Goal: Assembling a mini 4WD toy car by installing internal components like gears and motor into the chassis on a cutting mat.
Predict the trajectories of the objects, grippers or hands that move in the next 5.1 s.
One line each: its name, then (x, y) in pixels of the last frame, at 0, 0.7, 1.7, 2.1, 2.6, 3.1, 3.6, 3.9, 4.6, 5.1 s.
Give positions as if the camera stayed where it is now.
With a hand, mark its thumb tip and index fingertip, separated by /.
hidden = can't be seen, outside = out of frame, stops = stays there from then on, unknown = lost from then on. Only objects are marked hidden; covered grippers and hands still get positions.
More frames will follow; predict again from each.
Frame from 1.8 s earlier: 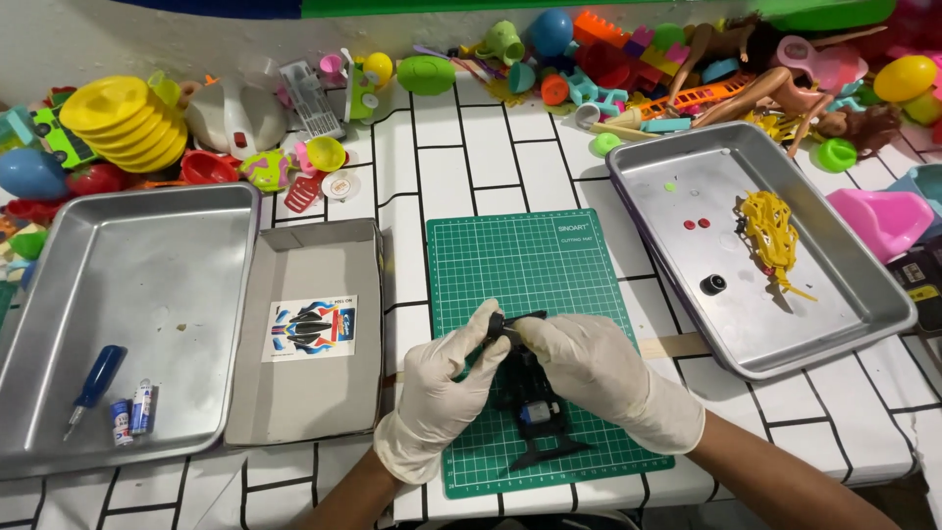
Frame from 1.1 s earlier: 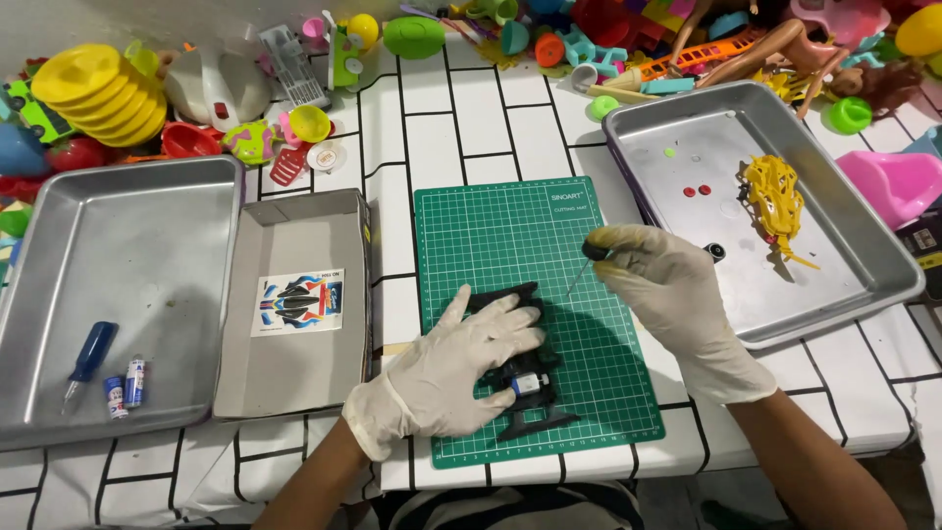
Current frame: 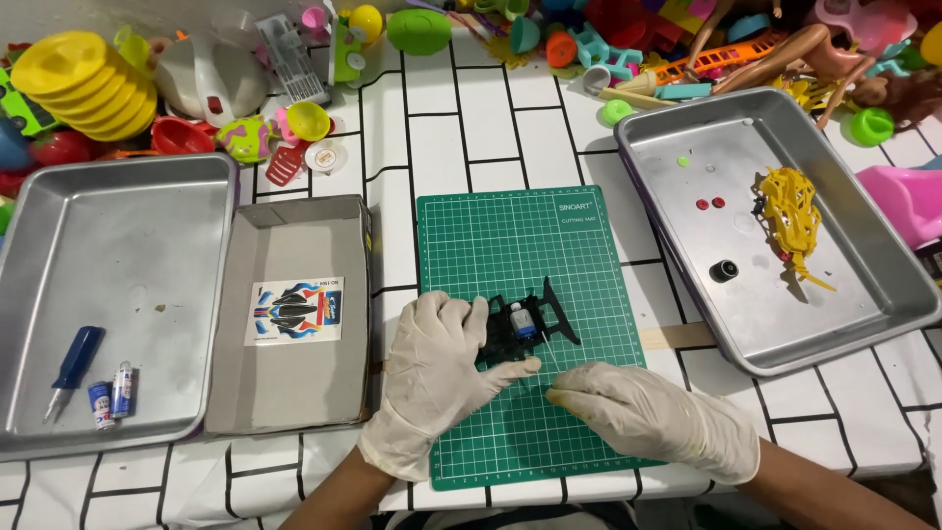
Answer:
small green gear: (683, 160) (683, 160) (683, 160) (683, 160) (609, 228) (522, 308) (524, 309) (523, 313) hidden hidden
left hand: (540, 374)/(472, 309) (539, 372)/(471, 302) (554, 393)/(488, 301) (544, 391)/(488, 308) (525, 372)/(480, 310) (534, 379)/(473, 321) (537, 380)/(477, 325) (539, 376)/(480, 323) (529, 305)/(530, 290) (525, 305)/(530, 309)
right hand: (576, 397)/(554, 390) (569, 394)/(551, 384) (642, 315)/(647, 278) (783, 213)/(775, 178) (697, 162)/(682, 161) (531, 310)/(499, 277) (537, 304)/(503, 277) (558, 296)/(499, 282) (551, 385)/(553, 354) (558, 375)/(559, 364)

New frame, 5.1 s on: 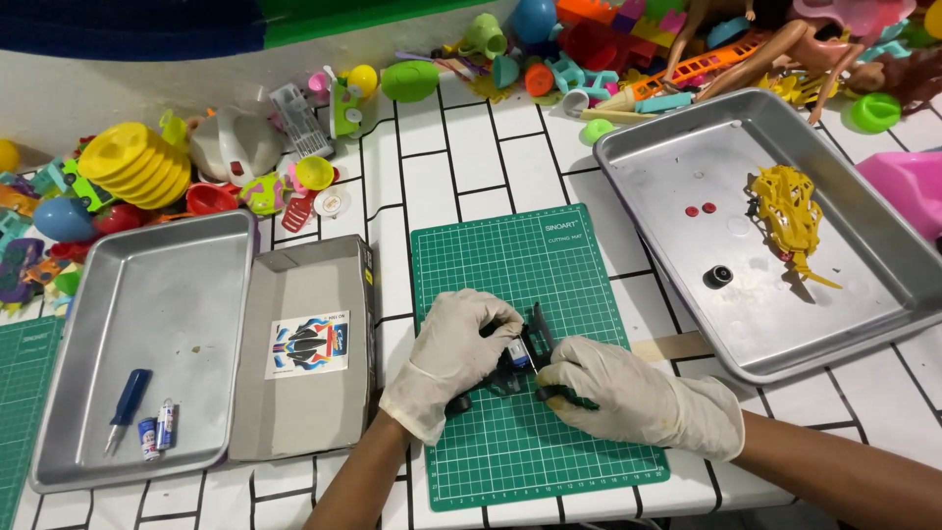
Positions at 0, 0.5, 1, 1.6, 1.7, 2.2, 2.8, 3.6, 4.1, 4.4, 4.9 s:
black toy car chassis: (500, 368) (504, 369) (500, 357) (501, 353) (502, 354) (503, 355) (511, 361) (513, 358) (527, 356) (532, 361) (534, 360)
black wheel with metal axle: (548, 392) (548, 394) (559, 348) (562, 347) (563, 347) (562, 346) (559, 352) hidden hidden hidden hidden
black wheel: (717, 277) (717, 277) (717, 277) (717, 277) (717, 277) (717, 277) (717, 277) (675, 262) (644, 251) (559, 317) (556, 320)
left hand: (514, 328)/(519, 331) (517, 333)/(520, 334) (495, 312)/(480, 339) (536, 363)/(509, 312) (536, 361)/(510, 312) (533, 356)/(504, 312) (540, 367)/(514, 313) (547, 408)/(512, 305) (549, 396)/(517, 311) (551, 397)/(531, 308) (552, 395)/(533, 309)
right hand: (549, 394)/(547, 384) (552, 396)/(548, 381) (565, 346)/(561, 331) (560, 358)/(571, 346) (560, 355)/(569, 346) (558, 349)/(566, 332) (553, 356)/(571, 344) (708, 272)/(726, 250) (638, 263)/(630, 238) (563, 324)/(556, 311) (564, 327)/(553, 310)

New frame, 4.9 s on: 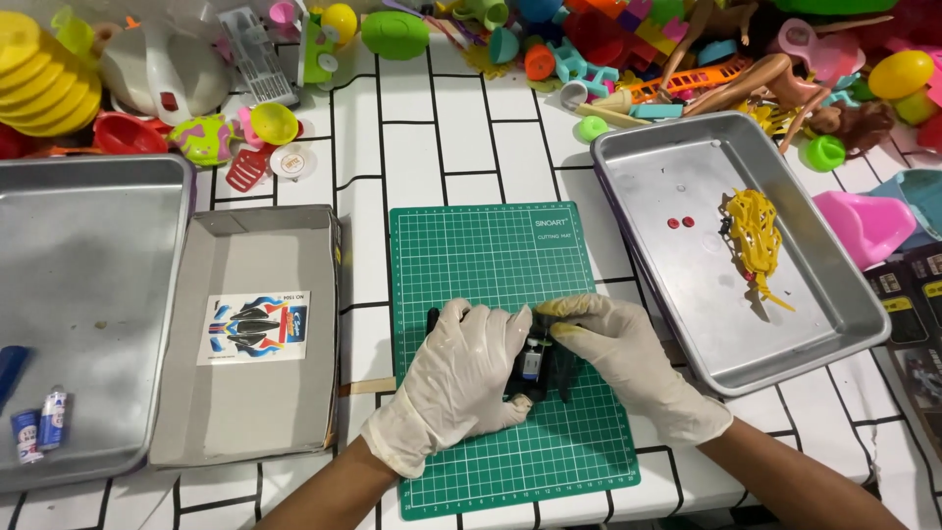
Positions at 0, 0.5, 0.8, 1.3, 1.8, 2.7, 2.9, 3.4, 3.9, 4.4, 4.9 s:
black toy car chassis: (518, 361) (518, 364) (519, 363) (519, 365) (518, 364) (518, 361) (519, 361) (518, 360) (515, 350) stops
black wheel: (545, 321) (540, 326) (541, 324) (541, 325) (540, 322) (539, 320) (539, 320) (538, 326) (528, 311) (539, 304) (546, 308)
left hand: (532, 397)/(523, 308) (533, 393)/(523, 308) (533, 394)/(524, 305) (537, 402)/(527, 306) (534, 399)/(528, 305) (535, 400)/(524, 304) (536, 401)/(524, 303) (536, 403)/(525, 304) (518, 385)/(522, 297) (537, 391)/(506, 276) (511, 403)/(494, 285)
right hand: (554, 330)/(542, 310) (553, 335)/(545, 312) (555, 337)/(546, 312) (555, 333)/(543, 314) (554, 331)/(543, 313) (552, 324)/(544, 313) (553, 325)/(540, 313) (556, 337)/(545, 318) (523, 398)/(523, 292) (540, 384)/(541, 285) (543, 384)/(547, 285)

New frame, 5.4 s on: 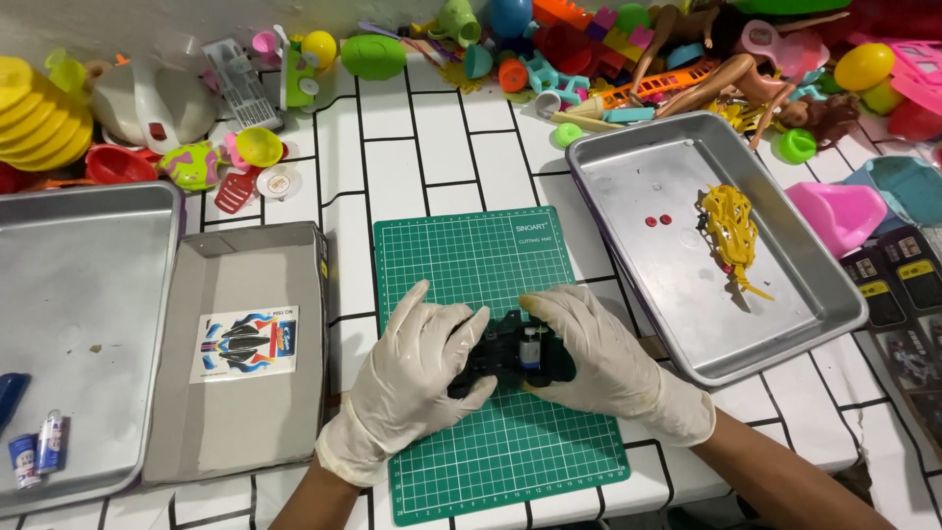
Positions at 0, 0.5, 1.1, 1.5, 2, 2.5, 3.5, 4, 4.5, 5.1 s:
yellow car body shell: (729, 225) (729, 225) (729, 225) (729, 225) (729, 225) (733, 223) (700, 243) (712, 274) (713, 273) (708, 284)
left hand: (495, 370)/(486, 312) (502, 404)/(481, 295) (475, 394)/(477, 313) (479, 398)/(464, 308) (471, 390)/(427, 304) (466, 394)/(423, 307) (471, 407)/(426, 313) (470, 409)/(434, 316) (483, 419)/(440, 315) (484, 417)/(436, 315)
right hand: (522, 378)/(526, 299) (523, 386)/(523, 307) (523, 388)/(507, 298) (521, 392)/(507, 301) (567, 328)/(599, 248) (705, 250)/(759, 238) (708, 247)/(745, 227) (747, 291)/(729, 211) (791, 257)/(741, 207) (735, 321)/(727, 245)

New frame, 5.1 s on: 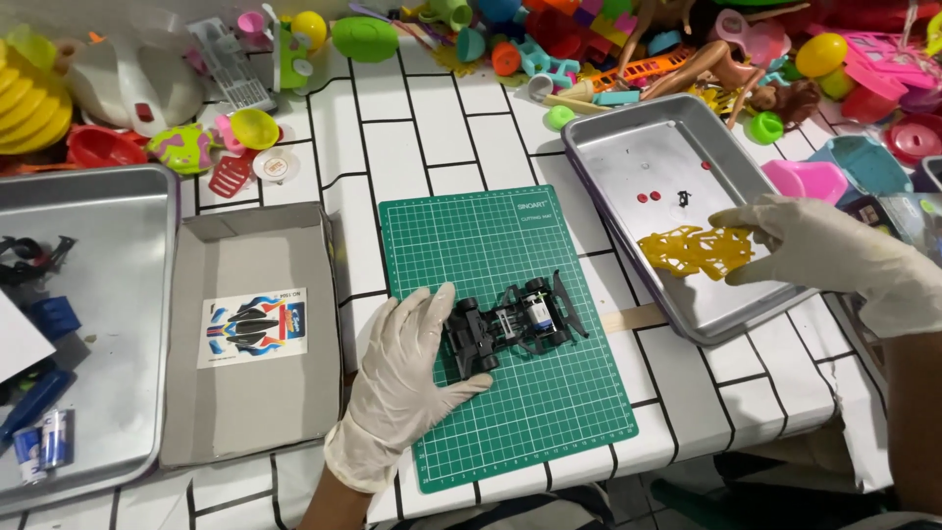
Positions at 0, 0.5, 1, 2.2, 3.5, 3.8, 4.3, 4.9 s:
black toy car chassis: (509, 324) (498, 333) (498, 331) (535, 311) (523, 330) (522, 331) (527, 320) (521, 324)
yellow car body shell: (696, 252) (528, 314) (506, 318) (537, 331) (528, 352) (528, 354) (529, 340) (515, 348)
left hand: (497, 382)/(447, 285) (496, 388)/(447, 284) (495, 390)/(457, 284) (541, 350)/(534, 304) (521, 351)/(513, 320) (523, 359)/(512, 321) (523, 346)/(511, 297) (526, 367)/(512, 307)
right hand: (725, 282)/(715, 213) (585, 333)/(547, 291) (557, 324)/(523, 296) (529, 347)/(545, 263) (534, 359)/(522, 298) (534, 364)/(521, 304) (549, 343)/(527, 276) (532, 342)/(531, 300)

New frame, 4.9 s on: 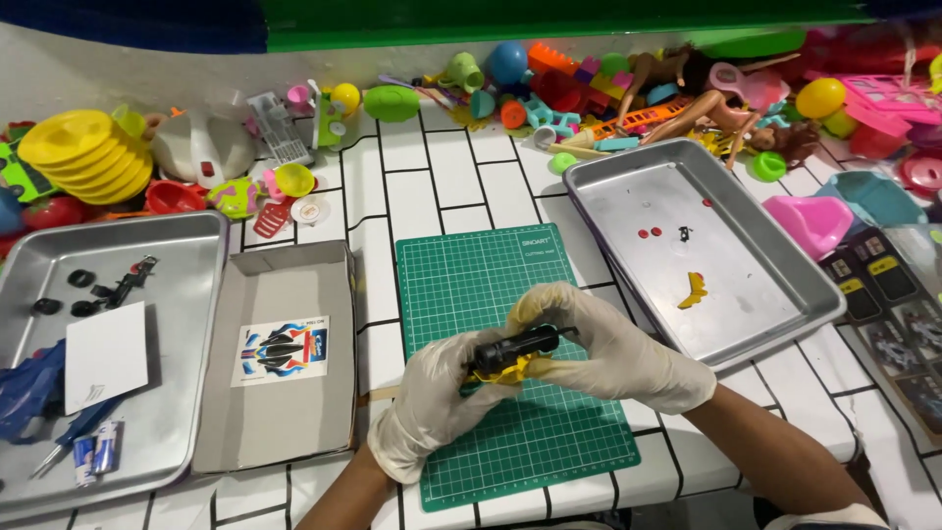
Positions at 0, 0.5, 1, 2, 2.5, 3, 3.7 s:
black toy car chassis: (514, 349) (466, 313) (468, 322) (462, 313) (470, 320) (475, 339) (488, 370)
yellow car body shell: (506, 370) (465, 327) (467, 328) (465, 331) (472, 337) (480, 356) (503, 391)
yellow car spoiler wing: (693, 290) (693, 290) (691, 295) (511, 350) (512, 348) (494, 382) (494, 429)
left hand: (520, 390)/(508, 334) (482, 342)/(465, 318) (479, 334)/(467, 316) (497, 345)/(472, 322) (500, 358)/(477, 321) (485, 380)/(474, 325) (465, 355)/(479, 363)
right hand: (522, 364)/(520, 325) (665, 258)/(648, 240) (712, 301)/(687, 289) (508, 341)/(500, 301) (506, 341)/(511, 298) (511, 370)/(518, 340) (540, 427)/(511, 416)

